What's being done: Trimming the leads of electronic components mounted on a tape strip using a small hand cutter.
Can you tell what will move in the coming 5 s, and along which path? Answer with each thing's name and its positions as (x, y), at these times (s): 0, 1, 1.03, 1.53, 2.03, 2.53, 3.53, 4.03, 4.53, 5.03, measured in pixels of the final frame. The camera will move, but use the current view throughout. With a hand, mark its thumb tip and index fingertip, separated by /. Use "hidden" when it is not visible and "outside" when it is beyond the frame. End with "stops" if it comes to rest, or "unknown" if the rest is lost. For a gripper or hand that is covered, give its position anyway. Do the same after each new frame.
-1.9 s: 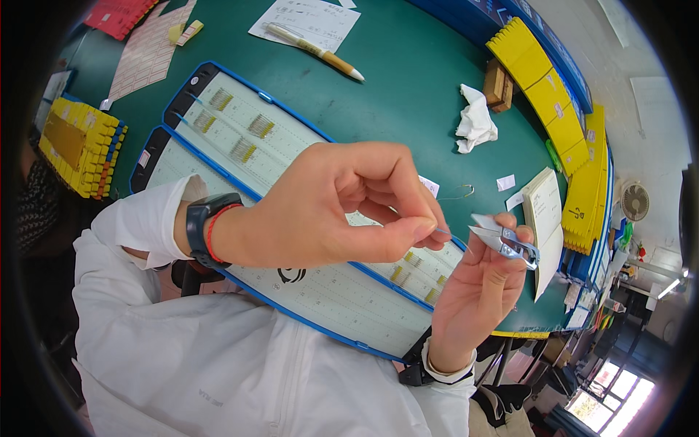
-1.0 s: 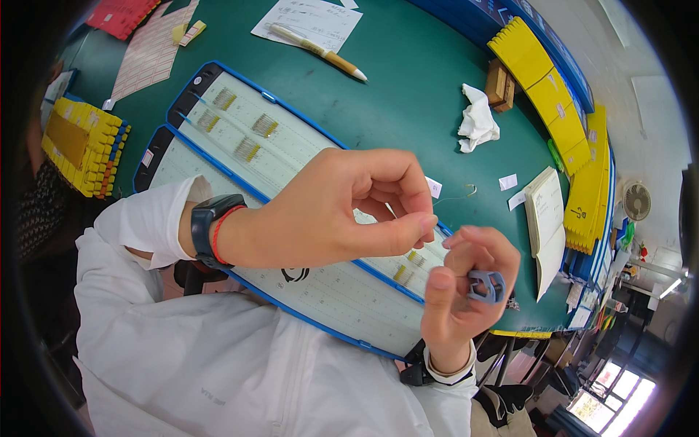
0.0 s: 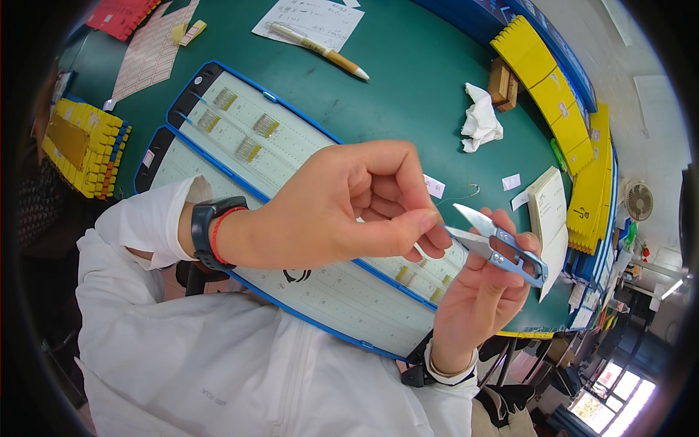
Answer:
blue thread snips: (500, 247) (506, 253) (509, 252) (496, 292) (502, 294) (500, 292) (497, 291) (495, 287) (477, 293) (495, 301)
left hand: (422, 223)/(410, 213) (420, 228)/(407, 214) (421, 225)/(407, 212) (425, 240)/(418, 230) (423, 239)/(428, 233) (420, 255)/(427, 239) (421, 270)/(424, 248) (423, 266)/(441, 190) (422, 266)/(400, 198) (424, 267)/(393, 199)
right hand: (517, 289)/(516, 230) (515, 286)/(512, 246) (518, 284)/(514, 244) (448, 266)/(479, 242) (448, 254)/(461, 248) (444, 255)/(455, 250) (437, 261)/(451, 245) (442, 252)/(453, 221) (423, 248)/(430, 237) (449, 248)/(458, 233)

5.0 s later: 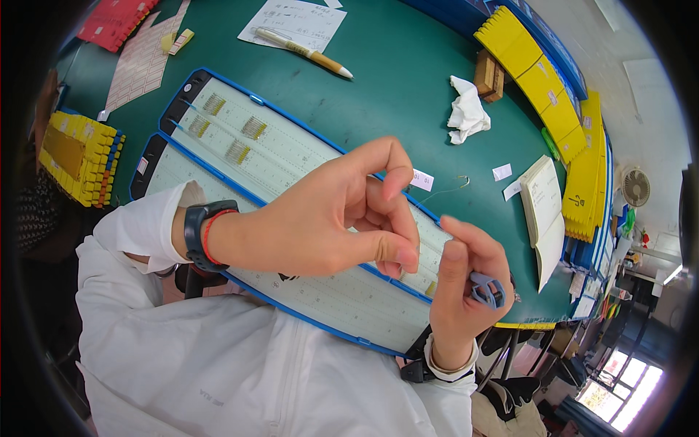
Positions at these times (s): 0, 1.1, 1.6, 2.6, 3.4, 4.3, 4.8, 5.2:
blue thread snips: (486, 290) (529, 220) (524, 230) stops
fishing hook with thin line: (464, 181) (463, 180) hidden hidden hidden hidden (432, 160) (447, 166)
left hand: (412, 258)/(377, 192) (406, 269)/(409, 257) (349, 317)/(347, 304) (216, 134)/(190, 104) (225, 141)/(190, 104) (222, 145)/(204, 104) (209, 136)/(199, 107) (203, 135)/(196, 106)
right hand: (439, 240)/(446, 223) (516, 241)/(540, 212) (392, 321)/(393, 309) (229, 102)/(238, 99) (225, 106)/(223, 99) (342, 167)/(335, 147) (445, 180)/(449, 165) (467, 181)/(464, 166)

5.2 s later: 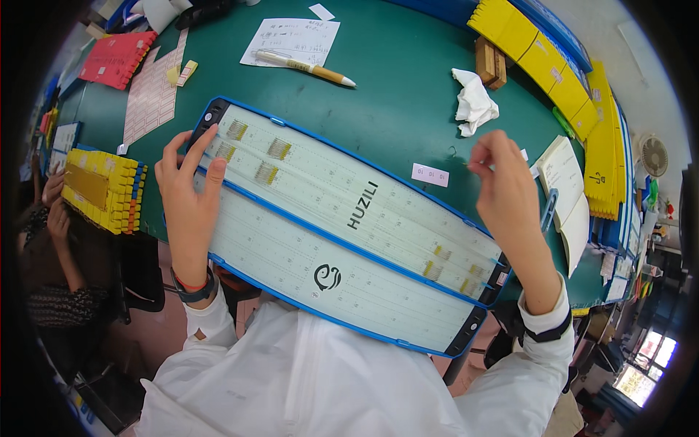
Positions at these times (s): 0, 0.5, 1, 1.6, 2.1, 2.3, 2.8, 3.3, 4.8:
black-handled pliers: hidden (536, 275) (536, 275) (546, 273) (504, 271) (493, 264) (492, 268) (492, 269) (491, 276)
fishing hook with thin line: (463, 161) (443, 175) (423, 189) stops
left hand: (223, 158)/(213, 132) (274, 186)/(250, 120) (402, 304)/(433, 243) (390, 299)/(433, 244) (378, 302)/(421, 251) stops
right hand: (485, 173)/(479, 159) (472, 253)/(475, 228) (457, 262)/(457, 232) (525, 285)/(552, 257) (541, 271)/(536, 260) (527, 263)/(524, 258) (532, 260)/(527, 264) (533, 262)/(527, 265) (535, 268)/(526, 268)

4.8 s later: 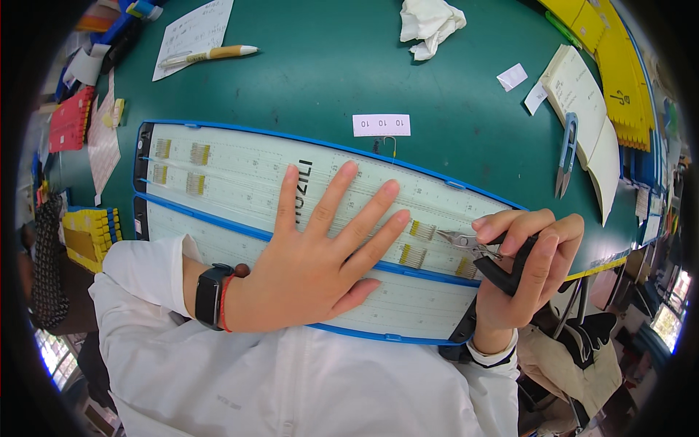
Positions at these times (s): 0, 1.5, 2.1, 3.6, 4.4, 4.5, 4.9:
black-handled pliers: (489, 255) hidden (563, 236) (572, 261) (510, 252) (510, 253) (515, 257)
blue HUZILI hook case: (299, 238) (299, 238) (299, 238) (285, 239) (289, 243) stops
fishing hook with thin line: (390, 144) (407, 144) hidden hidden hidden hidden hidden
left hand: (358, 287)/(398, 220) (383, 284)/(415, 232) (395, 282)/(423, 232) (384, 273)/(420, 222) (375, 281)/(431, 233) stops
right hand: (553, 242)/(542, 237) (421, 144)/(407, 138) (594, 190)/(613, 175) (551, 276)/(600, 227) (577, 243)/(552, 233) (577, 244)/(553, 234) (584, 250)/(561, 243)

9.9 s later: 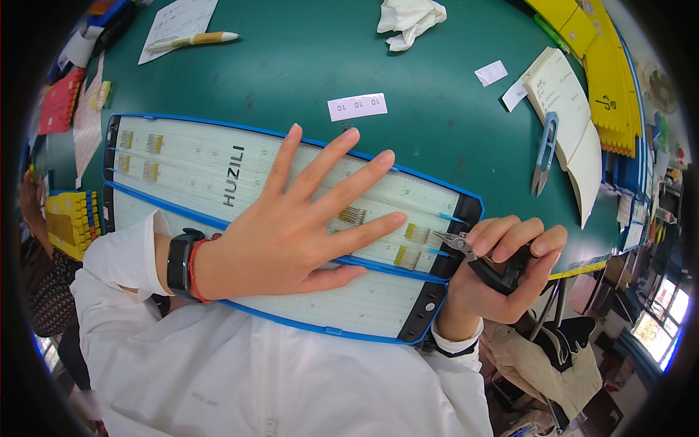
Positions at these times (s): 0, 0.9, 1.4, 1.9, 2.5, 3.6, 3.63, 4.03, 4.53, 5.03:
black-handled pliers: (485, 257) (484, 256) (484, 255) (480, 255) (483, 256) (526, 226) stops

